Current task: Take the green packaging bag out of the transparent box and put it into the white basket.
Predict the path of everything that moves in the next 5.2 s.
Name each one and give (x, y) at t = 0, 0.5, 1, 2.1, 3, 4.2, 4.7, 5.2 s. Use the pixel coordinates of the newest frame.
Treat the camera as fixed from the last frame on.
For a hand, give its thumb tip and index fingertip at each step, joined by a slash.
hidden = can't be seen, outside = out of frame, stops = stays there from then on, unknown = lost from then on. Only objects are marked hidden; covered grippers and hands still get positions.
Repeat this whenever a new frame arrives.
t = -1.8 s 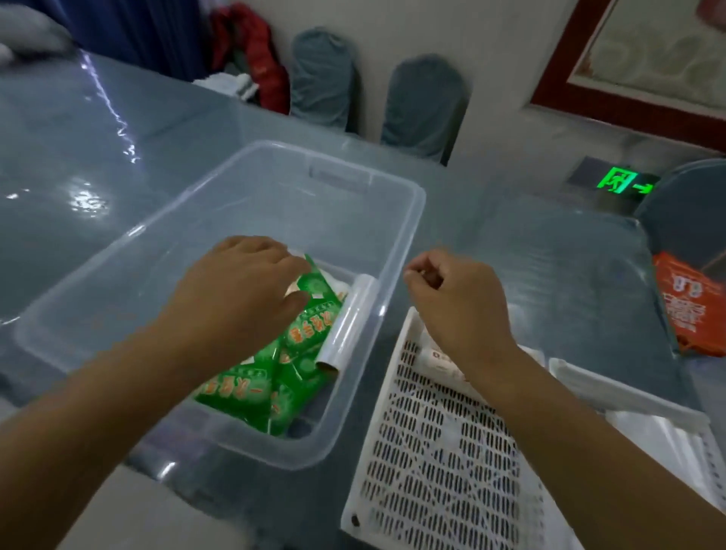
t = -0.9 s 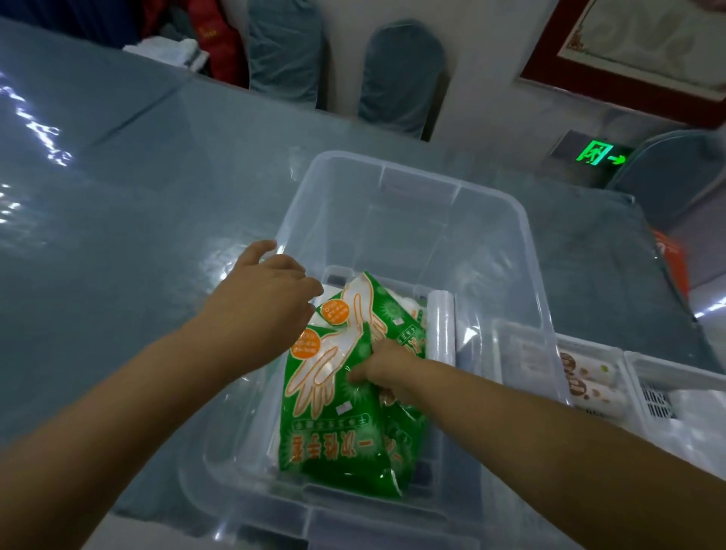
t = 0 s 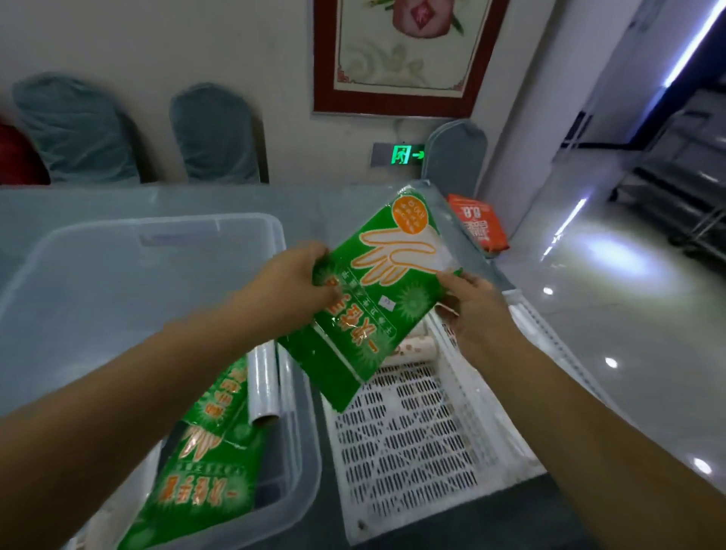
green disposable glove packet: (369, 297) (402, 400) (401, 452) stops
green disposable glove packet: (223, 391) (223, 391) (223, 391) (223, 391) (190, 378) (273, 271) (437, 327) (413, 333)
transparent plastic storage box: (147, 363) (147, 363) (147, 363) (147, 363) (168, 390) (157, 384) stops
left hand: (340, 287)/(338, 271) (391, 358)/(388, 346) (381, 420)/(383, 395) (394, 377)/(391, 336) (25, 393)/(46, 368) (218, 251)/(187, 231) (400, 282)/(372, 231) (404, 346)/(394, 324)
right hand: (433, 276)/(438, 270) (461, 378)/(466, 362) (457, 407)/(441, 367) (388, 335)/(375, 312) (195, 375)/(210, 342) (280, 253)/(286, 239) (446, 315)/(450, 302) (439, 321)/(433, 319)

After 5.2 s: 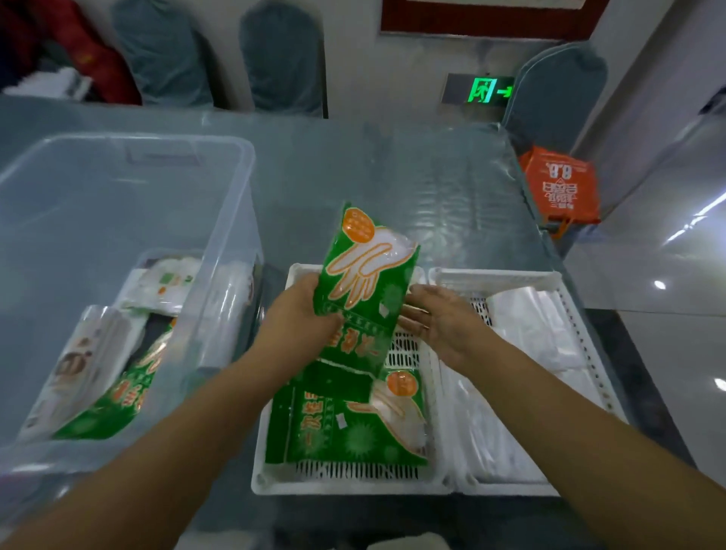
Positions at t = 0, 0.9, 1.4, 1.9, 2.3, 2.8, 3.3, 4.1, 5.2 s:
green disposable glove packet: (361, 301) (360, 428) (362, 434) (363, 425) stops
plain white plastic roll: (225, 315) (225, 315) (225, 315) (225, 315) (225, 315) (225, 315) (212, 317) (287, 233) (373, 344)
transparent plastic storage box: (119, 295) (119, 295) (119, 295) (119, 295) (119, 295) (158, 311) (185, 304) (132, 302) (132, 302)
left hand: (337, 313)/(335, 284) (331, 404)/(346, 372) (366, 442)/(384, 390) (337, 366)/(351, 329) (5, 265)/(26, 237) outside/(0, 255) outside/(8, 272) (217, 275)/(221, 216) (349, 312)/(314, 279)
right hand: (404, 292)/(401, 289) (370, 373)/(373, 365) (375, 364)/(378, 364) (354, 304)/(353, 307) (149, 211)/(151, 217) (185, 285)/(199, 266) (176, 273)/(195, 246) (330, 243)/(325, 177) (397, 357)/(397, 293)

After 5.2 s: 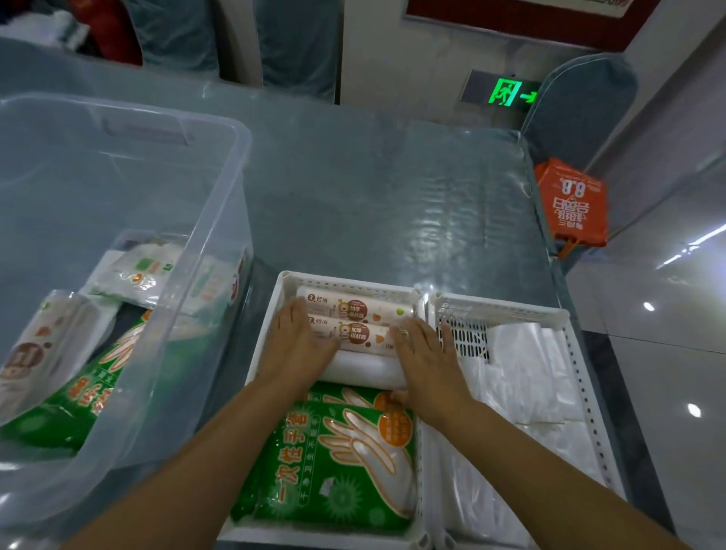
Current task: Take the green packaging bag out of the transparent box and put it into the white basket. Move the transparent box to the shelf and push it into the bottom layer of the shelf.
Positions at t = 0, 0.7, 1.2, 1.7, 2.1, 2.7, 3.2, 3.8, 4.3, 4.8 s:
transparent plastic storage box: (108, 301) (108, 301) (108, 301) (108, 301) (165, 292) (175, 298) (361, 322) outside outside outside
left hand: (338, 337)/(304, 294) (336, 335)/(296, 291) (340, 302)/(333, 270) (70, 215)/(83, 189) outside outside outside unknown
right hand: (386, 390)/(393, 319) (379, 392)/(393, 314) (377, 341)/(385, 297) (227, 276)/(231, 246) (130, 295)/(161, 266) (131, 394)/(178, 325) outside unknown

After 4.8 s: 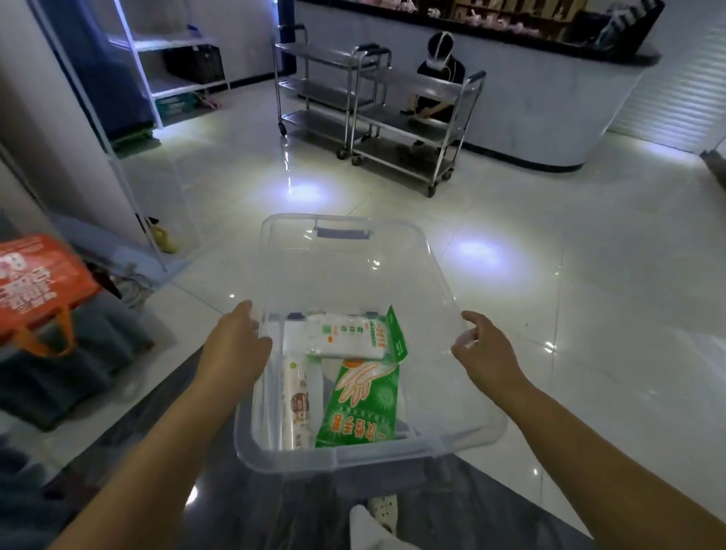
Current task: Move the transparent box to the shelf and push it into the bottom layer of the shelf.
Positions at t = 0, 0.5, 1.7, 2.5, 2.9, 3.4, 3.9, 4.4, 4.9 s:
transparent plastic storage box: (361, 346) (323, 257) (244, 121) (221, 76) (210, 59) (200, 48) (197, 49) (185, 55) (173, 65)
left hand: (264, 335)/(254, 310) (265, 230)/(250, 217) (208, 91)/(205, 91) (188, 52)/(186, 49) (185, 37)/(182, 35) (175, 30)/(171, 30) (178, 33)/(173, 33) (167, 42)/(164, 41) (156, 53)/(154, 54)
right hand: (450, 343)/(459, 312) (381, 213)/(380, 202) (273, 87)/(272, 85) (240, 53)/(239, 48) (230, 37)/(228, 36) (215, 27)/(216, 27) (212, 29)/(211, 28) (197, 36)/(197, 37) (185, 49)/(184, 50)

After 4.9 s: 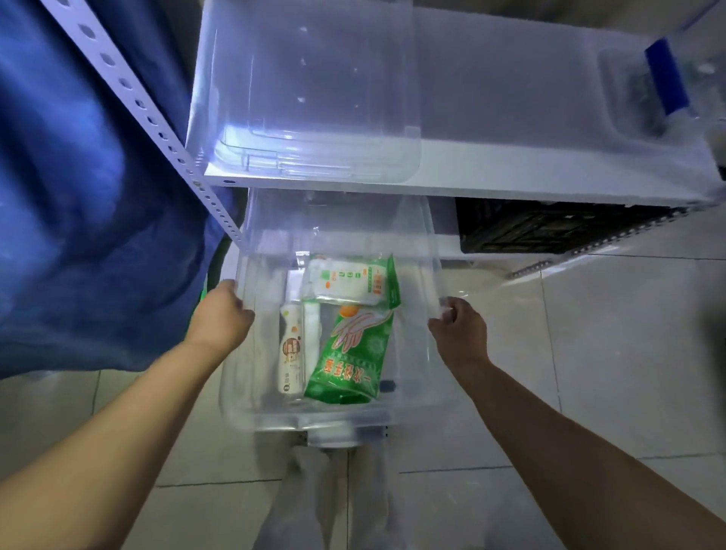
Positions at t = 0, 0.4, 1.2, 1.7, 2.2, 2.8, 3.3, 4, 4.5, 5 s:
transparent plastic storage box: (340, 308) (341, 269) (339, 237) (349, 241) stops
transparent plastic box lid: (312, 79) (312, 79) (312, 79) (312, 79) (309, 67) (355, 174) (443, 330) (428, 372) (352, 254) (346, 225)
left hand: (243, 313)/(240, 302) (258, 267)/(262, 252) (267, 262)/(267, 264) (273, 158)/(278, 175) (275, 154)/(271, 166) (255, 225)/(239, 212) (331, 390)/(311, 365) (327, 440)/(310, 419) (273, 313)/(257, 304) (273, 257)/(258, 256)
right hand: (433, 322)/(438, 304) (421, 267)/(424, 267) (412, 227)/(415, 225) (413, 204)/(413, 193) (386, 196)/(390, 146) (441, 258)/(453, 253) (482, 449)/(493, 434) (487, 482)/(499, 462) (440, 311)/(442, 304) (423, 249)/(430, 239)

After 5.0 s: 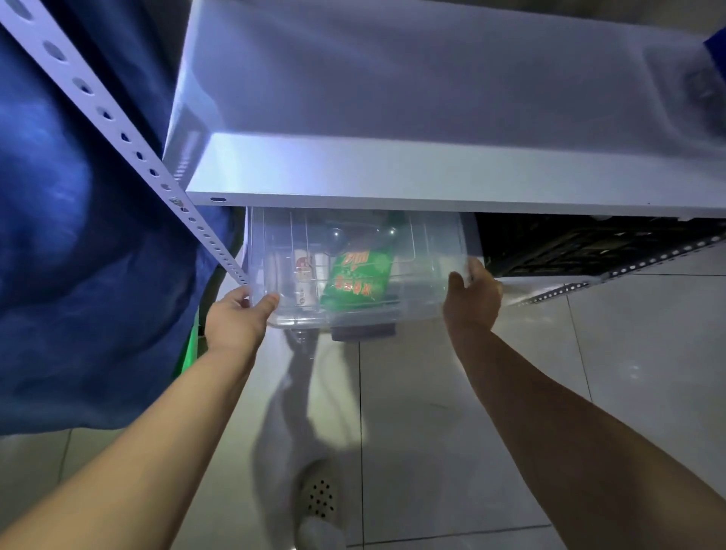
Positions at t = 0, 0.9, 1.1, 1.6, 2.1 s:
transparent plastic storage box: (361, 266) (357, 267) (356, 267) (357, 264) (344, 241)
transparent plastic box lid: (363, 249) (357, 251) (356, 252) (358, 252) (345, 233)
left hand: (274, 291)/(255, 290) (319, 305)/(313, 304) (319, 304)/(314, 302) (318, 297)/(319, 308) (295, 241)/(291, 248)
right hand: (459, 277)/(466, 264) (356, 312)/(366, 315) (348, 310)/(358, 303) (364, 301)/(383, 311) (390, 263)/(427, 253)

